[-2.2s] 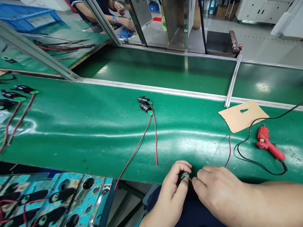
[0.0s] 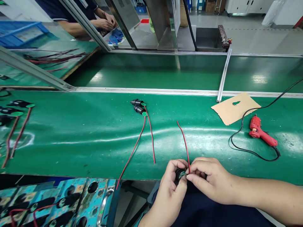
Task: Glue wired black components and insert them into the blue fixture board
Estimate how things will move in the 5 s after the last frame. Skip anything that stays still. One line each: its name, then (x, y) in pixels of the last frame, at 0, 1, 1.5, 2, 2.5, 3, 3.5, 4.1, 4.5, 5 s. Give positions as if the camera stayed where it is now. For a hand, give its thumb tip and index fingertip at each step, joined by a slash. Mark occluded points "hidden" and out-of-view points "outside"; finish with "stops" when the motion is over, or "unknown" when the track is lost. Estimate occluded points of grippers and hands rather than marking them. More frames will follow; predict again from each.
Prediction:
black component with green circuit board and red wire: (181, 175) (186, 170) (187, 167) (187, 166) (185, 170) (182, 171) (184, 170) (177, 173) (184, 176) (186, 175)
left hand: (186, 173)/(185, 170) (191, 167)/(195, 165) (188, 166)/(191, 154) (186, 167)/(190, 153) (182, 171)/(188, 156) (181, 169)/(188, 160) (180, 170)/(187, 159) (178, 176)/(180, 160) (183, 179)/(186, 163) (183, 178)/(190, 166)
right hand: (190, 178)/(190, 182) (195, 176)/(195, 182) (194, 173)/(194, 177) (195, 169)/(196, 177) (193, 170)/(191, 171) (197, 152)/(196, 158) (192, 171)/(188, 174) (207, 139)/(208, 149) (193, 171)/(189, 174) (196, 171)/(195, 175)

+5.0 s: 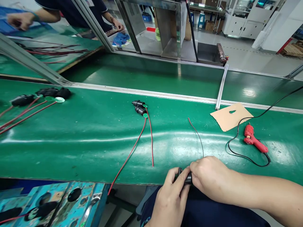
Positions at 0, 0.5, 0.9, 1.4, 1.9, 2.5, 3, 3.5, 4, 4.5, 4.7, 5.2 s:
black component with green circuit board and red wire: (187, 178) (186, 178) (177, 177) (181, 178) (181, 179) (183, 180) (185, 177) (185, 181) (186, 181) (186, 178) stops
left hand: (183, 181)/(190, 169) (184, 181)/(189, 168) (181, 179)/(183, 167) (178, 182)/(185, 168) (179, 182)/(181, 169) (189, 185)/(186, 174) (188, 177)/(193, 179) (186, 180)/(192, 181) (185, 179)/(191, 179) (187, 177)/(193, 176) stops
right hand: (196, 174)/(195, 178) (201, 163)/(200, 168) (204, 167)/(202, 173) (191, 173)/(195, 181) (196, 172)/(193, 171) (190, 175)/(193, 181) (195, 171)/(189, 179) (194, 180)/(186, 180) (194, 178)/(191, 186) (196, 177)/(190, 183) (196, 178)/(190, 181) (196, 177)/(189, 180)

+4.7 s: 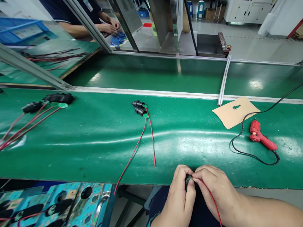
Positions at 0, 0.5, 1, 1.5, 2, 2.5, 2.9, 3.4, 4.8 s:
left hand: (189, 178)/(195, 178) (188, 176)/(193, 177) (189, 178)/(194, 179) (188, 176)/(192, 175) (184, 176)/(191, 178) (185, 175)/(193, 182) (192, 180)/(192, 182) (190, 177)/(194, 181) (193, 172)/(200, 179)
right hand: (198, 180)/(192, 183) (197, 179)/(191, 182) (198, 180)/(193, 185) (196, 179)/(191, 182) (200, 197)/(191, 191) (194, 199)/(194, 196) (200, 182)/(198, 178) (190, 178)/(193, 180) (194, 154)/(196, 163)

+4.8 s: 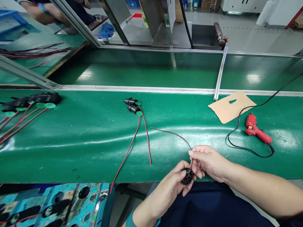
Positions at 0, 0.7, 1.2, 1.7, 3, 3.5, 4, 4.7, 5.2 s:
black component with green circuit board and red wire: (187, 177) (184, 176) (184, 177) (181, 174) hidden hidden (188, 183) (176, 171) (184, 172)
left hand: (187, 168)/(195, 175) (185, 164)/(191, 174) (184, 166)/(191, 179) (182, 161)/(190, 175) (190, 162)/(179, 179) unknown
right hand: (187, 151)/(191, 160) (194, 168)/(188, 174) (193, 166)/(189, 174) (194, 168)/(187, 169) unknown

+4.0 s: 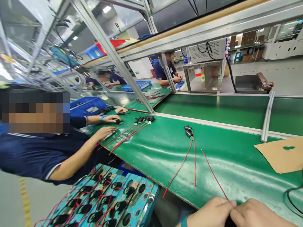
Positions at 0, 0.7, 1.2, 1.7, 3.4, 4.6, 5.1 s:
black component with green circuit board and red wire: (231, 221) (219, 200) (224, 210) (224, 208) (224, 197) (219, 199) (218, 196)
left hand: (235, 199)/(227, 218) (224, 185)/(221, 207) (229, 193)/(221, 210) (230, 190)/(221, 210) (228, 186)/(219, 199) (212, 187)/(217, 198) unknown

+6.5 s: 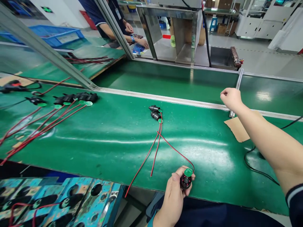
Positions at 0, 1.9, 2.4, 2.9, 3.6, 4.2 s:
black component with green circuit board and red wire: (186, 180) (192, 179) (187, 180) (193, 183) (188, 173) (189, 179)
left hand: (175, 171)/(193, 175) (179, 186)/(196, 181) unknown
right hand: (222, 88)/(219, 94) (198, 175)/(196, 176) (195, 181)/(199, 186) (195, 180)/(195, 182) (204, 173)/(207, 182) (197, 176)/(194, 184)

